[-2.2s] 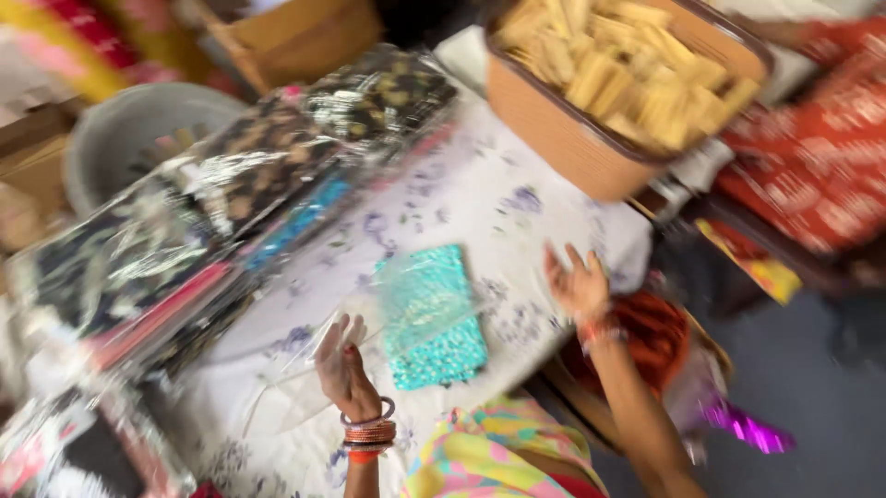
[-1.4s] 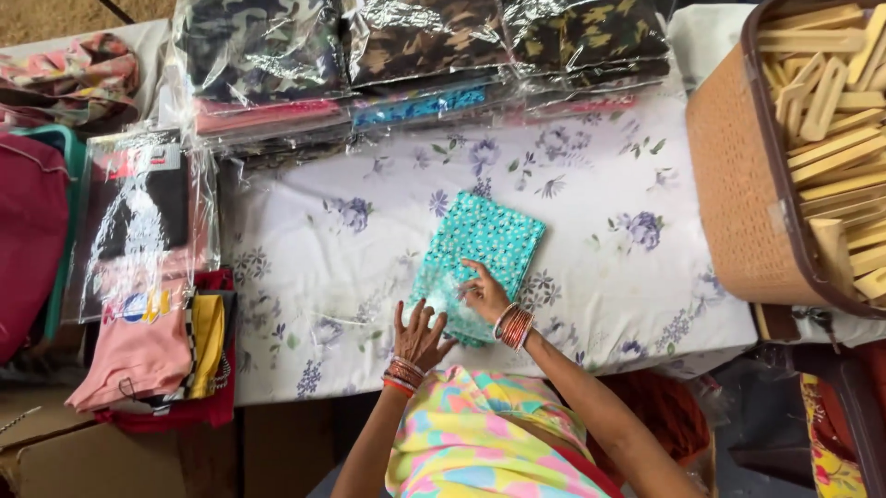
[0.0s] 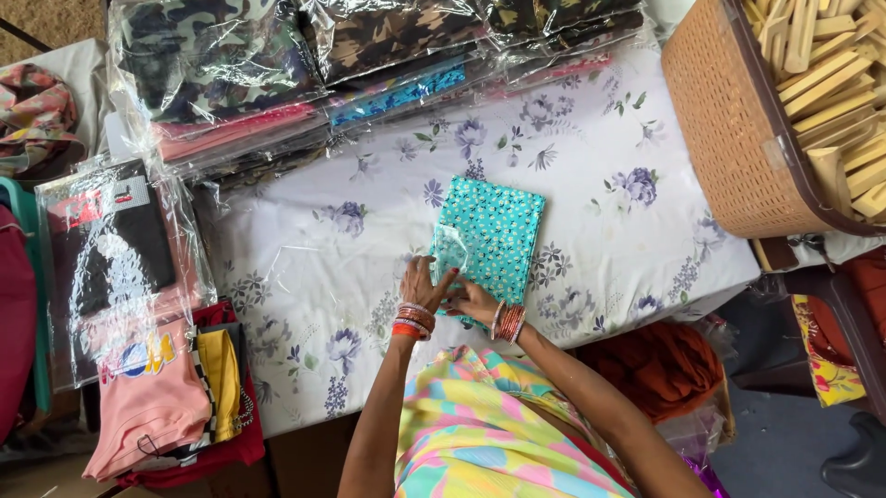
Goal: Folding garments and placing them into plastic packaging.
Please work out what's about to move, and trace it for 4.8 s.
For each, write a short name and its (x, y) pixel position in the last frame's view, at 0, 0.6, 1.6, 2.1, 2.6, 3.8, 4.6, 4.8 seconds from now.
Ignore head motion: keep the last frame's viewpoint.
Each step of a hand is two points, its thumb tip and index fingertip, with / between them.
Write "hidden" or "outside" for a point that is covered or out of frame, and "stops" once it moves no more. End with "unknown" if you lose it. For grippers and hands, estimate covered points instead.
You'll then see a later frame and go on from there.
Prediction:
turquoise floral folded garment: (487, 246) (487, 259) (490, 249) (495, 230) (522, 235) (527, 238) stops
clear plastic bag: (371, 274) (336, 268) (367, 326) (367, 326) (399, 290) (305, 299) (367, 271) (370, 269)
left hand: (455, 274)/(433, 258) (384, 270)/(383, 253) (453, 289)/(432, 282) (478, 277)/(460, 282) (421, 247)/(428, 222) (266, 253)/(259, 272) (460, 277)/(452, 263) (469, 288)/(456, 272)
right hand: (448, 303)/(441, 282) (520, 292)/(543, 271) (495, 292)/(529, 256) (463, 315)/(482, 259) (526, 282)/(540, 253) (531, 284)/(527, 256) (537, 286)/(535, 260) (534, 289)/(534, 260)

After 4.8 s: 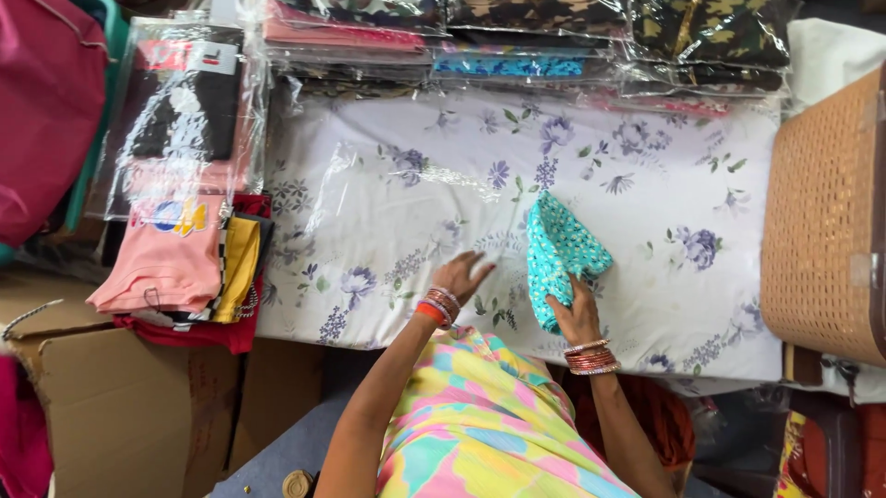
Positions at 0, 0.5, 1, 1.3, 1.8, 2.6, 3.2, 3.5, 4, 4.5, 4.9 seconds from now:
turquoise floral folded garment: (561, 256) (568, 262) (560, 242) (563, 258) (576, 264) (582, 269) (596, 267) (590, 260) (611, 258) (576, 228) (525, 253)
clear plastic bag: (408, 210) (420, 215) (406, 224) (410, 225) (403, 230) (425, 249) (457, 261) (450, 263) (478, 262) (464, 274) (451, 202)
left hand: (487, 272)/(481, 252) (471, 269)/(468, 238) (465, 267)/(468, 252) (477, 316)/(478, 262) (430, 277)/(439, 266) (489, 236)/(506, 237) (488, 266)/(464, 235) (481, 247)/(458, 234) (498, 254)/(485, 220) (507, 287)/(491, 243) (469, 264)/(475, 252)
right hand: (549, 298)/(561, 272) (561, 306)/(577, 275) (570, 290)/(574, 252) (574, 300)/(579, 264) (583, 301)/(598, 270) (585, 308)/(599, 276) (593, 303)/(607, 270) (596, 302)/(606, 267) (623, 298)/(627, 264) (599, 281)/(589, 242) (577, 297)/(547, 262)

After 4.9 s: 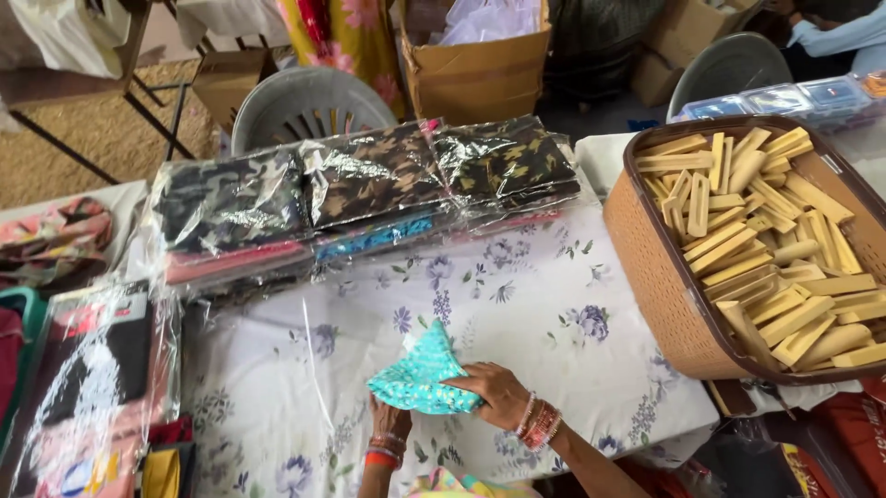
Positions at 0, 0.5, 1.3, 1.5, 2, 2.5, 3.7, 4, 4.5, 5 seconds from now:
turquoise floral folded garment: (424, 378) (496, 353) (486, 344) (485, 350) (495, 344) (428, 343) (419, 381) (434, 398) (391, 371) (427, 376)
clear plastic bag: (357, 353) (360, 350) (325, 355) (315, 369) (350, 394) (344, 421) (328, 374) (326, 368) (335, 359) (326, 361)
left hand: (408, 403)/(411, 388) (373, 383)/(375, 378) (302, 331)/(308, 322) (306, 340)/(316, 335) (433, 392)/(436, 392) (420, 411)/(409, 382) (371, 390)/(376, 370) (389, 400)/(404, 376) (405, 407)/(409, 386) (387, 390)/(393, 349)
right hand: (484, 403)/(445, 380) (525, 381)/(510, 350) (519, 373)/(505, 340) (519, 373)/(503, 343) (528, 371)/(513, 339) (474, 369)/(441, 347) (478, 405)/(437, 408) (490, 401)/(455, 409) (460, 372)/(414, 374) (490, 399)/(447, 399)

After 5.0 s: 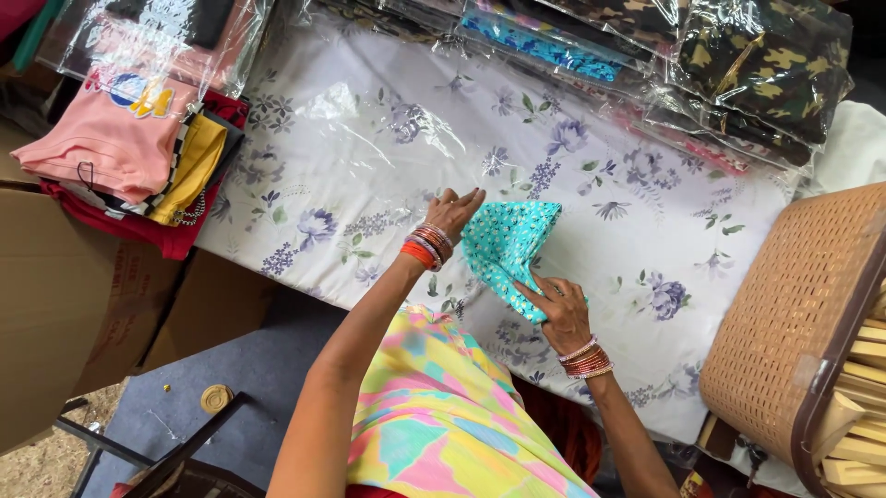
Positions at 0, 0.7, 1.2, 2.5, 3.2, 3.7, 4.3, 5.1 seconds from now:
turquoise floral folded garment: (508, 249) (525, 274) (497, 287) (486, 307) (493, 271) (468, 187) (475, 213) (481, 230)
clear plastic bag: (413, 155) (437, 160) (450, 164) (460, 194) (472, 185) (467, 187) (475, 213) (477, 222)
left hand: (452, 223)/(483, 191) (460, 251)/(501, 228) (471, 253)/(516, 220) (503, 262)/(505, 256) (500, 257)/(531, 234) (507, 253)/(535, 230) (541, 287)/(545, 262) (532, 315)/(542, 299)
right hand: (551, 310)/(515, 284) (556, 337)/(571, 287) (553, 347)/(521, 311) (521, 357)/(514, 329) (508, 308)/(519, 284) (478, 254)/(483, 242) (477, 279)/(487, 265) (487, 235)/(503, 200)

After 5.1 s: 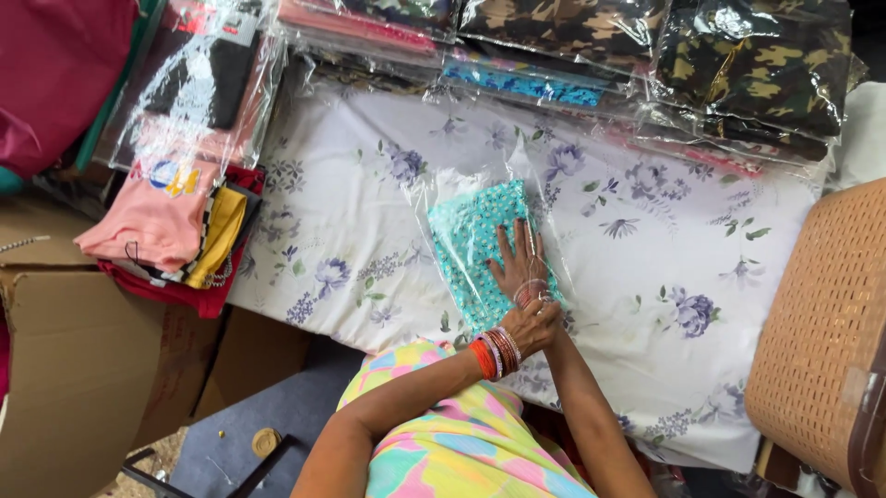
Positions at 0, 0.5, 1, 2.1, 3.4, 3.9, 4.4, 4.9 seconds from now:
turquoise floral folded garment: (489, 253) (492, 234) (490, 219) (503, 225) (510, 257) (509, 257) (491, 264) (474, 268)
clear plastic bag: (487, 246) (489, 229) (489, 222) (504, 222) (510, 257) (508, 257) (491, 264) (474, 268)
left hand: (543, 333)/(552, 316) (547, 319)/(561, 300) (541, 318)/(578, 290) (469, 310)/(436, 274) (402, 281)/(411, 275) (465, 308)/(467, 318) (422, 279)/(416, 286) (417, 253)/(414, 252)
right hand: (490, 257)/(501, 222) (473, 232)/(483, 195) (471, 216)/(473, 180) (607, 314)/(604, 310) (570, 323)/(574, 326) (555, 332)/(565, 341) (549, 315)/(547, 308) (517, 237)/(546, 216)

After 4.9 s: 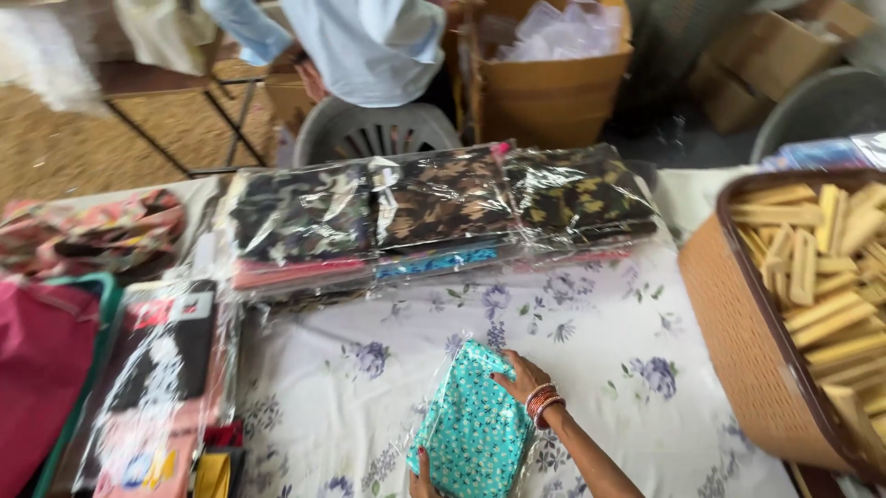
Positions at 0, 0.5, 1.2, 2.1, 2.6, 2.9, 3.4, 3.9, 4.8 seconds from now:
turquoise floral folded garment: (473, 422) (540, 342) (574, 187) (582, 186) (603, 195) (618, 187) (620, 188) (603, 166) (606, 176)
clear plastic bag: (473, 422) (540, 342) (576, 188) (582, 186) (598, 194) (615, 186) (620, 187) (599, 167) (600, 177)
left hand: (417, 432)/(413, 434) (476, 330)/(479, 328) (538, 157)/(510, 151) (571, 154)/(558, 134) (519, 213)/(511, 171) (543, 208)/(539, 173) (554, 172)/(566, 164) (539, 194)/(573, 181) (503, 197)/(507, 189)
right hand: (494, 374)/(508, 347) (591, 320)/(597, 309) (615, 163)/(644, 146) (604, 157)/(609, 139) (543, 233)/(523, 191) (572, 192)/(559, 171) (577, 198)/(586, 168) (637, 191)/(621, 171) (626, 227)/(614, 189)

